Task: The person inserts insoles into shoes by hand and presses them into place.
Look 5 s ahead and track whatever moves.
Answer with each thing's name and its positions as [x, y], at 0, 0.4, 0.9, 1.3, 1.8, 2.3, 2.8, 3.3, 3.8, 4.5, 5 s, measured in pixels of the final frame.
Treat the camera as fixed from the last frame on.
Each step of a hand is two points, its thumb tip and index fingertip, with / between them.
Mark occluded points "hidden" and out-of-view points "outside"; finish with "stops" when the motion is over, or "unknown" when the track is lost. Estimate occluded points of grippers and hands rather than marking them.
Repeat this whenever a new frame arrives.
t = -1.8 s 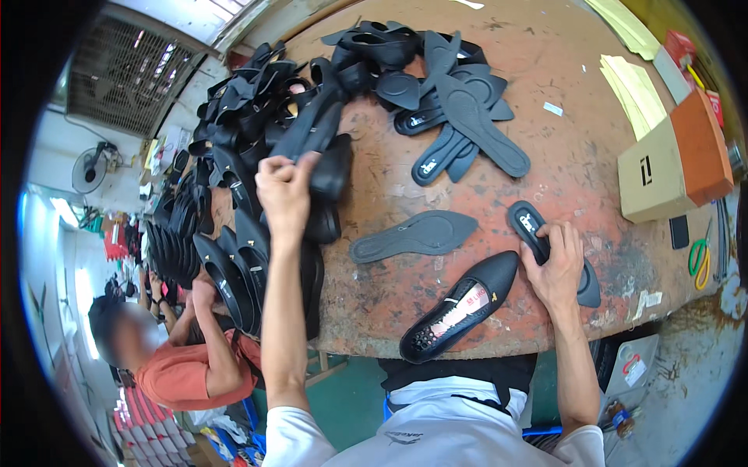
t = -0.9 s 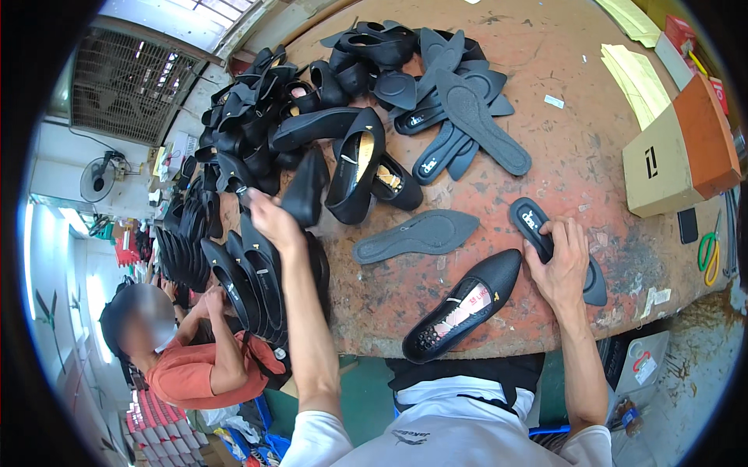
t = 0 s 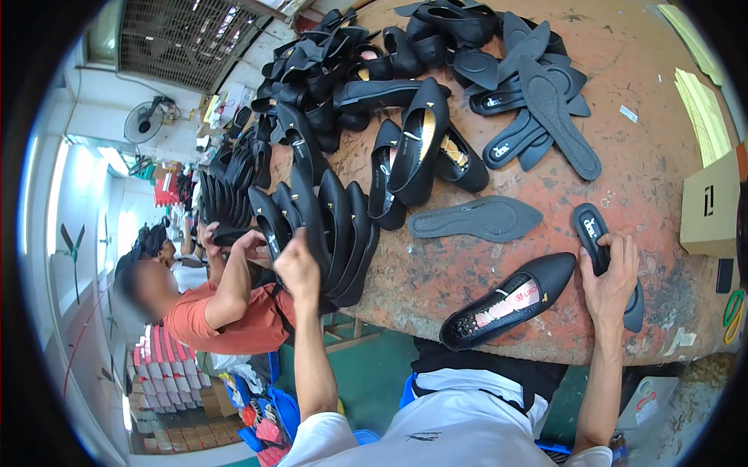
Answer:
black pointed flat shoe: hidden hidden hidden hidden hidden hidden hidden [386, 12] [378, 2] [450, 115] [444, 138]
black flat shoe with yellow interior: [456, 20] [456, 20] [456, 20] [456, 20] [472, 23] outside [468, 31] stops
left hand: [297, 228]/[301, 252] [276, 223]/[288, 244] [369, 60]/[367, 63] [383, 35]/[378, 45] outside/[470, 6] outside [432, 11]/[407, 12] outside outside [306, 133]/[335, 154] [307, 158]/[338, 174]
right hand: [591, 255]/[604, 243] [590, 256]/[604, 243] [587, 256]/[603, 245] [587, 258]/[603, 249] [586, 264]/[602, 254] [587, 263]/[602, 252] [586, 261]/[602, 251] [586, 264]/[602, 253] [590, 263]/[605, 243] [500, 128]/[482, 135] [487, 169]/[482, 172]

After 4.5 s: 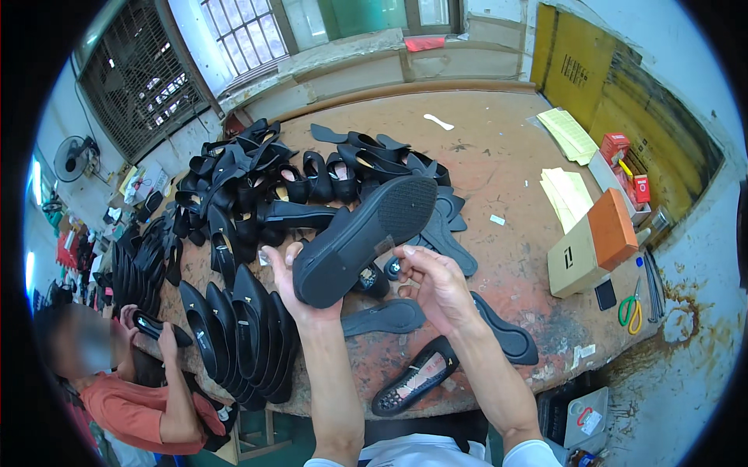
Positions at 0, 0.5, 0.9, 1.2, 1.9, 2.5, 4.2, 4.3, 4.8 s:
black pointed flat shoe: hidden hidden hidden hidden hidden hidden [297, 213] [307, 210] [364, 209]
black pointed flat shoe: [365, 239] [359, 258] [368, 266] [377, 275] [391, 244] stops
left hand: [263, 244]/[291, 265] [260, 265]/[290, 281] [265, 271]/[292, 293] [275, 275]/[304, 295] [350, 180]/[342, 187] [342, 191]/[321, 202] [319, 143]/[284, 180] [324, 165]/[284, 196] [377, 300]/[317, 290]
right hand: [409, 250]/[395, 255] [406, 276]/[402, 278] [396, 265]/[400, 268] [392, 258]/[426, 253] [484, 260]/[485, 257] [487, 278]/[489, 274] [350, 132]/[354, 122] [350, 131]/[364, 129] [399, 309]/[358, 303]

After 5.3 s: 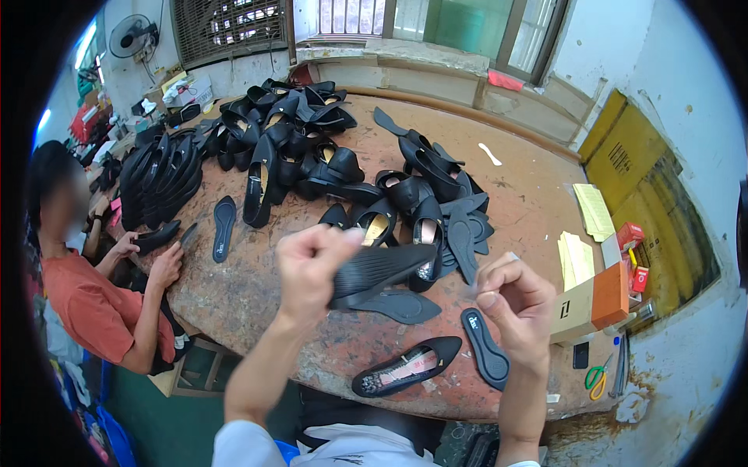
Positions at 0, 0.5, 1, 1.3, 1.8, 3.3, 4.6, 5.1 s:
black pointed flat shoe: [407, 368] [407, 368] [407, 368] [407, 368] [407, 368] [400, 376] [426, 348] [415, 349]
black pointed flat shoe: [380, 272] [384, 311] [381, 315] [371, 321] [369, 284] [431, 263] stops
black insole with white logo: [485, 348] [485, 348] [485, 348] [485, 348] [483, 340] [384, 375] hidden [414, 350]
left hand: [364, 235]/[326, 267] [330, 281]/[311, 283] [322, 289]/[310, 295] [313, 294]/[302, 293] [355, 339]/[335, 357] [364, 396]/[351, 377] [422, 426]/[417, 412] [421, 417]/[416, 402]
right hand: [458, 308]/[468, 296] [408, 321]/[416, 318] [395, 312]/[430, 297] [385, 310]/[417, 298] [482, 350]/[498, 337] [382, 394]/[379, 383] [379, 380]/[423, 342] [391, 376]/[414, 355]

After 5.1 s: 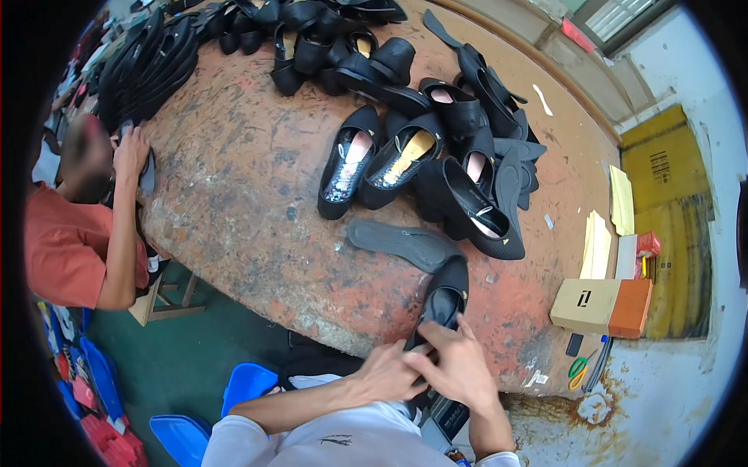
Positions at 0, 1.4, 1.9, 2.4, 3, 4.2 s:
black pointed flat shoe: [439, 309] [299, 236] stops
black pointed flat shoe: [479, 210] [431, 336] [421, 333] [416, 336] [460, 299] [275, 198]
black insole with white logo: [439, 313] [267, 240] [267, 240] [267, 240] [267, 240] hidden
black insole with grey underside: [403, 244] [415, 336] [405, 332] [412, 335] [456, 307] [271, 218]
left hand: [425, 382]/[423, 365] [373, 352]/[360, 317] [376, 353]/[366, 326] [377, 350]/[365, 327] [433, 373]/[437, 352] [309, 292]/[298, 270]
right hand: [409, 341]/[435, 316] [419, 359]/[424, 347] [397, 348]/[400, 337] [420, 347]/[451, 333] [407, 352]/[451, 317] [500, 238]/[524, 220]

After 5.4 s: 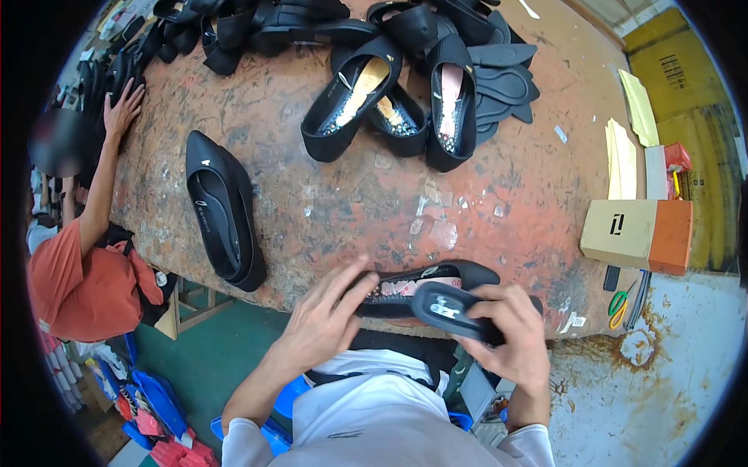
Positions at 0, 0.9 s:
black insole with grey underside: [473, 313] [410, 291]
left hand: [363, 321]/[365, 290] [382, 320]/[363, 290]
right hand: [467, 337]/[479, 315] [410, 312]/[425, 283]

